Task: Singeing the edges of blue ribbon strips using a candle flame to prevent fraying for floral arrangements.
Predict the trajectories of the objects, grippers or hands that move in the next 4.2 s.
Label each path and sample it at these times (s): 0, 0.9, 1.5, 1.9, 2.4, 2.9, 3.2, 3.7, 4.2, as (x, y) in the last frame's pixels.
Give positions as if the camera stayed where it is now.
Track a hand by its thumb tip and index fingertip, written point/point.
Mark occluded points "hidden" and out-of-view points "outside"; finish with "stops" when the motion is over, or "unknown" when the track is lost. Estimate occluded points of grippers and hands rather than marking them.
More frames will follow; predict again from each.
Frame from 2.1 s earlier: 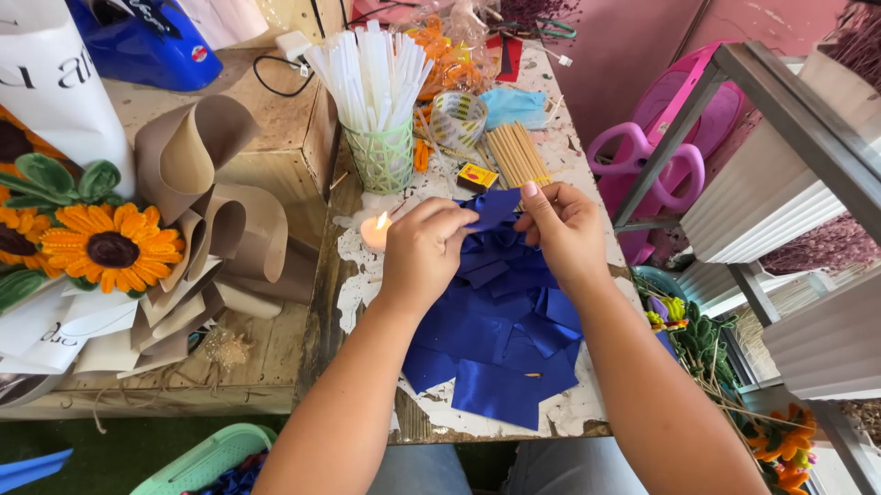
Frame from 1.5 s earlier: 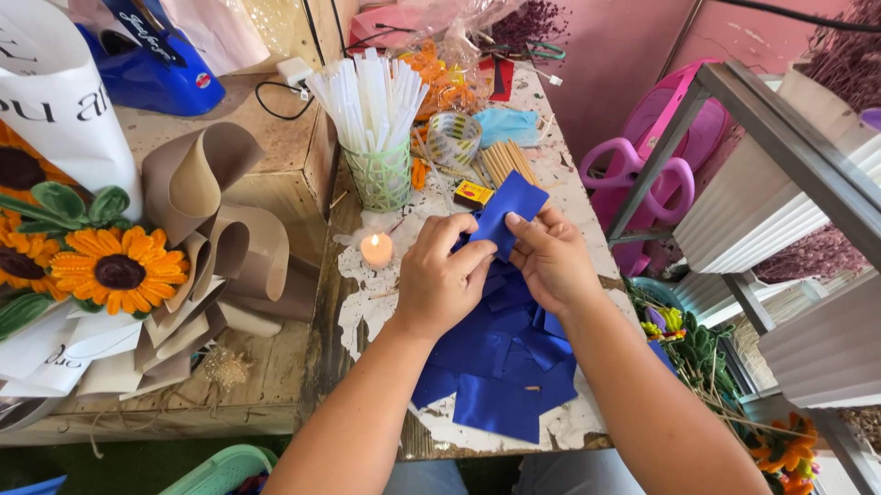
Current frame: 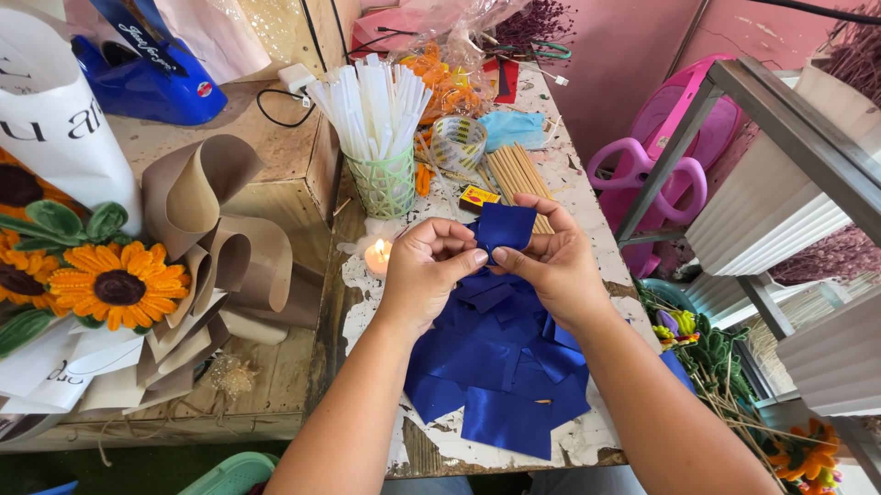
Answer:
blue satin ribbon strip: (502, 228) (450, 223) (411, 224) (409, 229) (412, 221) (410, 226) (427, 211) (501, 231) (479, 244)
left hand: (483, 252)/(470, 234) (535, 298)/(547, 279) (510, 292)/(535, 276) (512, 292)/(537, 275) (511, 289)/(536, 275) (509, 287)/(536, 268) (506, 283)/(523, 261) (483, 238)/(475, 242) (462, 240)/(464, 232)
right hand: (495, 255)/(515, 199) (447, 251)/(474, 207) (404, 248)/(434, 213) (406, 253)/(436, 218) (404, 240)/(440, 210) (405, 248)/(438, 214) (421, 234)/(457, 203) (488, 248)/(522, 214) (480, 270)/(500, 212)

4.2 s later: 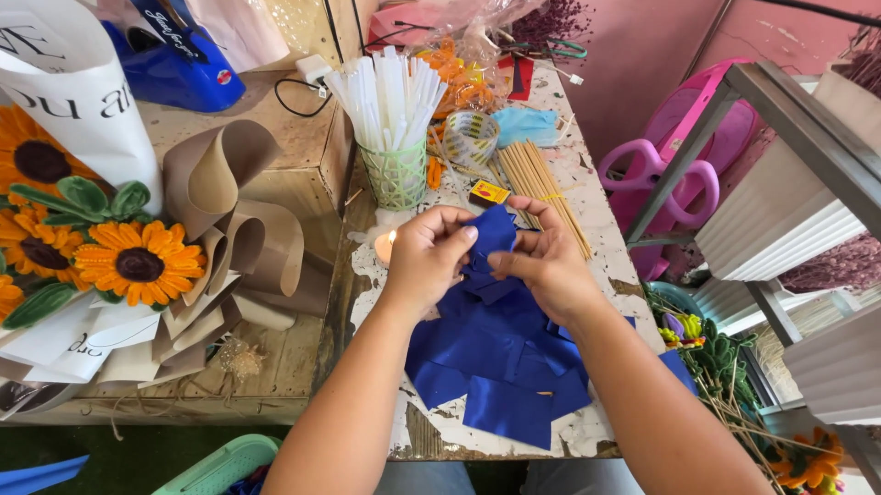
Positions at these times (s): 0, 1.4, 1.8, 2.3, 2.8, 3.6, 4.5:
blue satin ribbon strip: (491, 235) (493, 266) (487, 247) (434, 244) (420, 238) stops
left hand: (474, 230)/(476, 222) (479, 256)/(487, 241) (477, 255)/(484, 229) (514, 266)/(527, 240) (518, 262)/(531, 240) (518, 259)/(535, 235) (504, 257)/(523, 235)
right hand: (491, 261)/(513, 204) (507, 241)/(514, 207) (491, 253)/(520, 200) (430, 232)/(462, 188) (414, 226)/(441, 188) (413, 225)/(444, 187) (417, 236)/(447, 190)

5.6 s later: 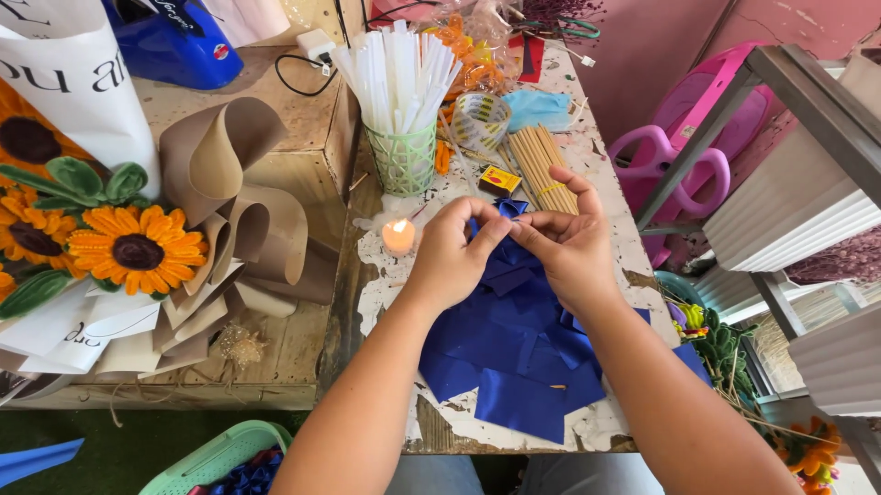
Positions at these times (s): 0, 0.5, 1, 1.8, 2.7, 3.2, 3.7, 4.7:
blue satin ribbon strip: hidden hidden (495, 223) (546, 203) (544, 204) (534, 215) (532, 203) (430, 199)
left hand: (510, 215)/(500, 219) (512, 307)/(511, 265) (477, 208)/(480, 205) (518, 232)/(509, 234) (510, 229)/(511, 230) (502, 231)/(492, 220) (503, 232)/(485, 206) (538, 262)/(556, 240)
right hand: (508, 226)/(552, 171) (538, 217)/(565, 174) (554, 188)/(546, 233) (542, 205)/(532, 208) (521, 230)/(531, 211) (507, 240)/(518, 224) (519, 228)/(553, 190) (420, 221)/(451, 188)

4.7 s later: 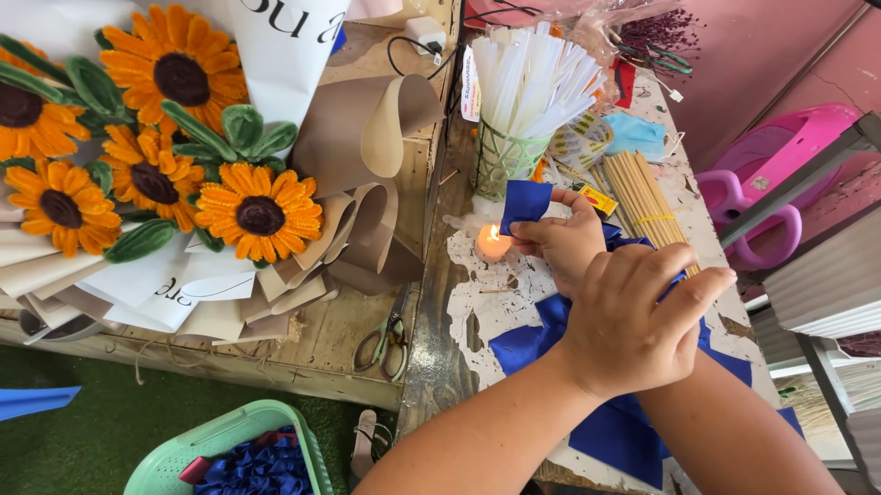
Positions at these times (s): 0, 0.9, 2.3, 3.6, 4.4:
blue satin ribbon strip: (524, 205) (524, 211) (522, 204) (626, 242) (605, 276)
left hand: (688, 290)/(724, 272) (688, 293)/(719, 276) (687, 295)/(717, 278) (614, 217)/(613, 227) (599, 257)/(614, 247)
right hand: (514, 226)/(546, 197) (516, 236)/(542, 205) (514, 227)/(545, 195) (614, 267)/(651, 213) (618, 265)/(628, 218)

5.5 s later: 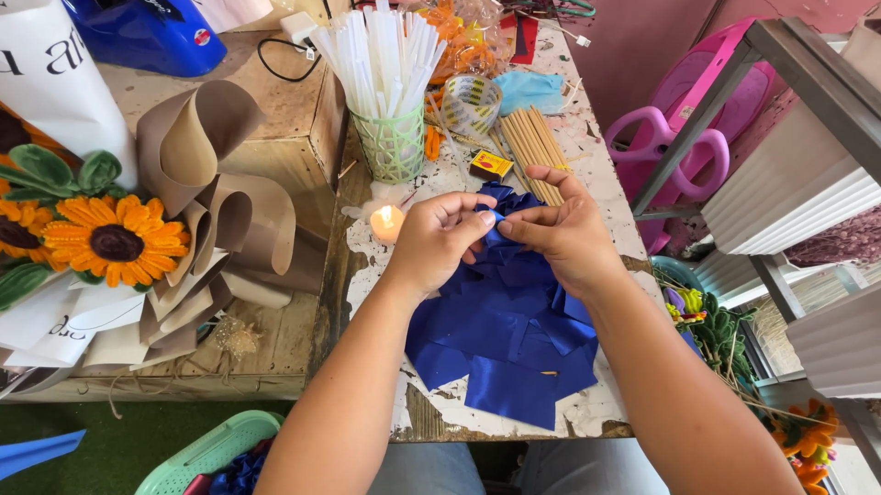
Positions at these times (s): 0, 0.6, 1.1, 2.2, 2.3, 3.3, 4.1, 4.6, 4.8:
blue satin ribbon strip: (493, 226) (501, 238) (494, 217) (409, 216) (409, 216) (412, 218) (503, 210) stops
left hand: (489, 218)/(493, 202) (481, 224)/(494, 217) (487, 227)/(496, 208) (535, 250)/(555, 236) (537, 250)/(558, 236) (533, 244)/(556, 231) (445, 180)/(431, 162) (483, 207)/(493, 211) (488, 199)/(495, 206)
right hand: (500, 227)/(526, 175) (511, 220)/(524, 178) (500, 221)/(536, 166) (403, 203)/(429, 156) (405, 205)/(430, 157) (409, 204)/(434, 155) (502, 200)/(551, 155) (503, 216)/(552, 168) (505, 214)/(552, 168)

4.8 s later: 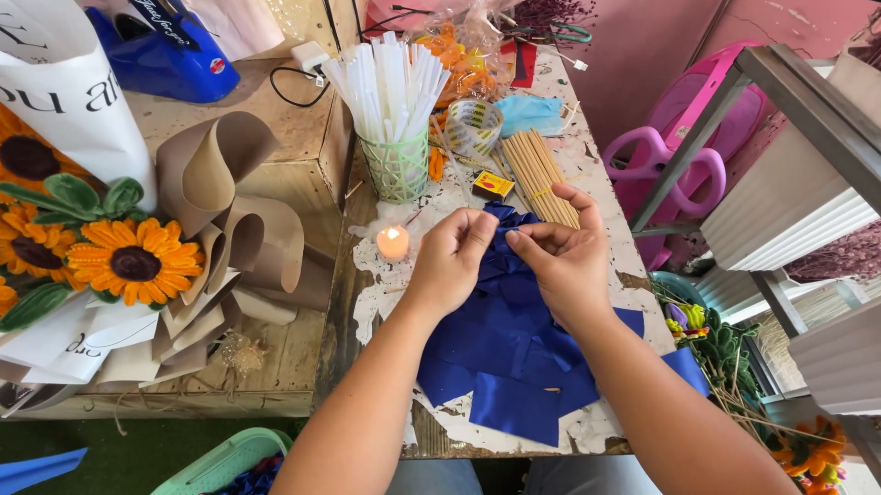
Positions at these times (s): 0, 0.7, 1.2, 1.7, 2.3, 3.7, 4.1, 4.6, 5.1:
blue satin ribbon strip: hidden hidden (488, 243) (540, 216) (533, 213) (533, 214) (507, 195) (435, 201) (426, 202)
left hand: (492, 221)/(498, 227) (486, 284)/(488, 262) (479, 236)/(480, 232) (509, 243)/(509, 247) (500, 240)/(496, 242) (507, 235)/(488, 212) (480, 222)/(458, 193) (522, 264)/(540, 238) (540, 261)/(558, 238)
right hand: (509, 235)/(554, 191) (537, 227)/(572, 181) (552, 202)/(555, 219) (534, 219)/(526, 224) (512, 232)/(519, 211) (516, 237)/(541, 199) (506, 219)/(539, 177) (428, 223)/(459, 185) (419, 221)/(451, 189)

